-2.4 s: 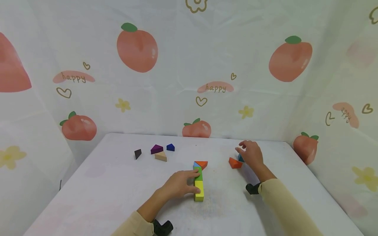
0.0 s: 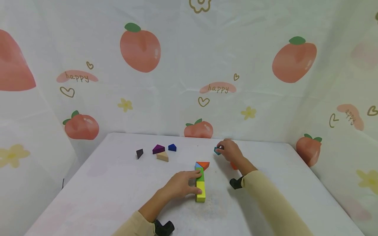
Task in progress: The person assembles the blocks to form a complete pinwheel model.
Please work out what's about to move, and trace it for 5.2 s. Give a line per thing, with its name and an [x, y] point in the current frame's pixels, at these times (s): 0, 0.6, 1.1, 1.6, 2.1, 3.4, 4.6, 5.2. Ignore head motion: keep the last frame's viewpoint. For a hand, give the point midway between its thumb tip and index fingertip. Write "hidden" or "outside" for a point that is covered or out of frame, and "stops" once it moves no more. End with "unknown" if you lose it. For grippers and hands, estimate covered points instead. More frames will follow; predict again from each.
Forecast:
small teal triangular block: [217, 151] [207, 155] [201, 158] stops
right hand: [215, 151] [205, 155] [199, 159] [200, 156] [198, 158] [205, 155] [228, 158] [233, 164]

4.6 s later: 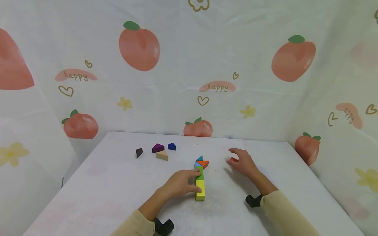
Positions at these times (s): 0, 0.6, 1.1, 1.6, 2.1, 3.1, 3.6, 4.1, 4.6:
orange triangular block: [234, 161] [235, 162] [235, 161] [230, 157] [223, 151] [207, 150] [203, 151] stops
right hand: [227, 156] [232, 162] [233, 163] [229, 158] [222, 153] [206, 151] [202, 153] [207, 149] [203, 149]

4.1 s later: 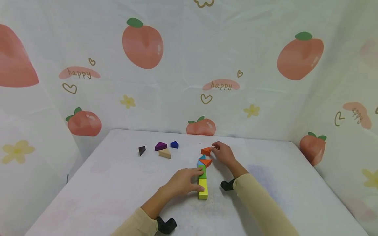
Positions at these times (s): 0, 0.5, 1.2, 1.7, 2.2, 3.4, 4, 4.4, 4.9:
right hand: [210, 148] [206, 148] [202, 151] [201, 152] [201, 152] [201, 153] [200, 154] [202, 152] [211, 151]

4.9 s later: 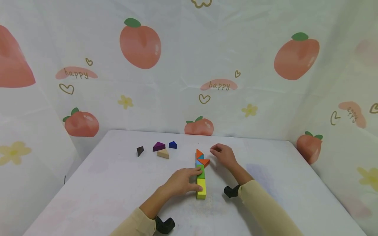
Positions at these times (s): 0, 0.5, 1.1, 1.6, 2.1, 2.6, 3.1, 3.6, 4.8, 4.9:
left hand: [202, 181] [202, 181] [201, 179] [197, 174] [192, 171] [187, 163] [183, 156] [179, 149] [172, 145] [172, 145]
right hand: [209, 151] [210, 159] [202, 175] [199, 179] stops

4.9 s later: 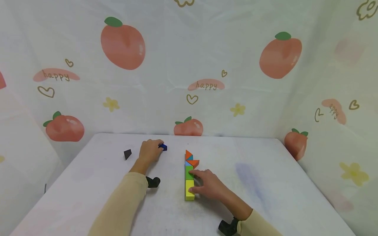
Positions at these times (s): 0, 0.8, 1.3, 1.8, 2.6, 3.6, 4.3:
dark blue triangular block: [163, 147] [168, 149] [174, 153] [178, 158] [181, 159] stops
left hand: [160, 147] [166, 148] [173, 153] [177, 157] [179, 157] stops

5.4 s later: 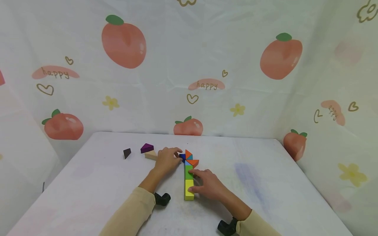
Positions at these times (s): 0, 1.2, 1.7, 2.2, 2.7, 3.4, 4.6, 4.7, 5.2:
natural wood triangular block: [151, 155] hidden hidden hidden [153, 156] [155, 157] [175, 162] [176, 162] [179, 161]
left hand: [180, 157] [170, 153] [165, 154] [160, 155] [155, 158] [153, 157] [174, 162] [175, 162] [179, 160]

